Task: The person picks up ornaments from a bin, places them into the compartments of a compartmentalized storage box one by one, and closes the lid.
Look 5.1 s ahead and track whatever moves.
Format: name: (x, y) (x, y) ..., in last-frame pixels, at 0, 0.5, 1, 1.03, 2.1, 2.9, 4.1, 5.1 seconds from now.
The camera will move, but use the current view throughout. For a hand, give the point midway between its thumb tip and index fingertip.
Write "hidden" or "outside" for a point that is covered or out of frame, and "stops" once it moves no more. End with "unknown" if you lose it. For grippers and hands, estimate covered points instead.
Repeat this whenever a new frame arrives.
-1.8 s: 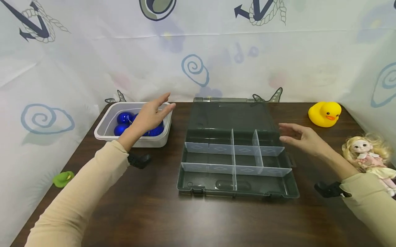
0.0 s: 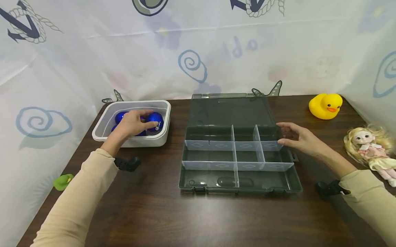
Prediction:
blue glitter ball ornament: (154, 123) (216, 109) (265, 123) (266, 124) (269, 135) stops
shiny blue ball ornament: (154, 122) (154, 122) (154, 122) (154, 122) (154, 122) hidden (154, 108) (255, 116)
left hand: (151, 117) (209, 106) (260, 120) (261, 121) (262, 131) (179, 114) (151, 106) (246, 113)

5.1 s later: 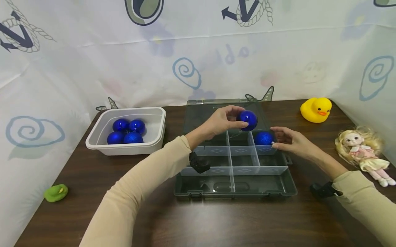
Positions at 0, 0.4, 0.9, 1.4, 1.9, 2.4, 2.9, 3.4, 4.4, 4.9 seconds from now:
shiny blue ball ornament: (247, 121) (254, 123) (242, 136) (237, 141) stops
shiny blue ball ornament: (137, 127) (137, 127) (137, 127) (137, 127) (137, 127) (137, 126) (142, 124) (162, 107) (205, 137) (202, 142)
left hand: (239, 118) (245, 121) (237, 134) (199, 123) (134, 117) (133, 121) (137, 121) (156, 106) (197, 137) (178, 129)

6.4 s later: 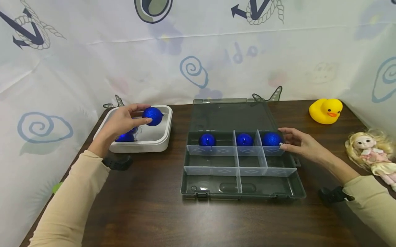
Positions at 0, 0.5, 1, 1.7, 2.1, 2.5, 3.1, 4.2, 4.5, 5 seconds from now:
blue glitter ball ornament: (152, 117) (226, 127) (274, 146) (277, 158) stops
shiny blue ball ornament: (128, 125) (128, 125) (128, 125) (128, 125) (128, 125) (128, 125) (128, 125) (131, 125) (134, 117) (200, 123)
left hand: (148, 114) (219, 123) (266, 142) (274, 154) (263, 149) (206, 128) (124, 113) (125, 121) (130, 113) (193, 121)

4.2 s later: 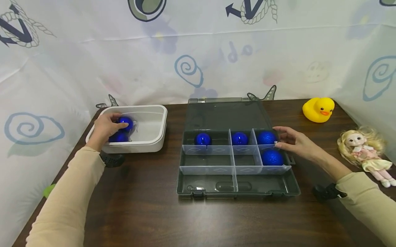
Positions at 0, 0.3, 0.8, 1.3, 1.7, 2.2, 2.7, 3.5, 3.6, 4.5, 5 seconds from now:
shiny blue ball ornament: (125, 124) (129, 116) (196, 122) (238, 143) (248, 151) (247, 157) stops
matte blue ball ornament: (119, 138) (119, 138) (119, 138) (119, 138) (119, 138) (119, 138) (119, 138) (119, 138) (119, 137) (170, 132) (198, 153)
left hand: (119, 120) (124, 111) (188, 119) (230, 142) (240, 149) (233, 148) (151, 126) (119, 130) (119, 132) (164, 128) (193, 150)

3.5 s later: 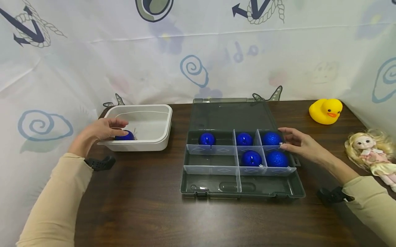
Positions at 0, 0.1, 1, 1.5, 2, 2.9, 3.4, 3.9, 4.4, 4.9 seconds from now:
matte blue ball ornament: (124, 136) (125, 136) (176, 131) (203, 153) (223, 156) stops
gray compartment box with hinged lid: (241, 161) (241, 161) (241, 161) (241, 161) (241, 161) (241, 161) (240, 161) (241, 161) (241, 161) (240, 148)
left hand: (124, 129) (124, 130) (169, 128) (197, 150) (198, 146) (188, 102) (188, 106) (187, 100) (184, 93) (182, 92)
right hand: (275, 137) (275, 137) (275, 137) (275, 137) (276, 137) (270, 110) (266, 109) (271, 102) (277, 98) (282, 95)

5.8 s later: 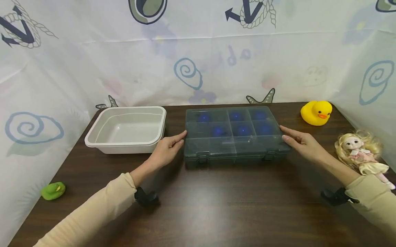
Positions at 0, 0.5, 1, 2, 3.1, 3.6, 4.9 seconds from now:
left hand: (180, 135) (187, 138) (187, 139) (187, 139) (187, 140) (225, 136) (258, 152)
right hand: (277, 131) (274, 135) (262, 131) (200, 166) (194, 159) (227, 169) (266, 160)

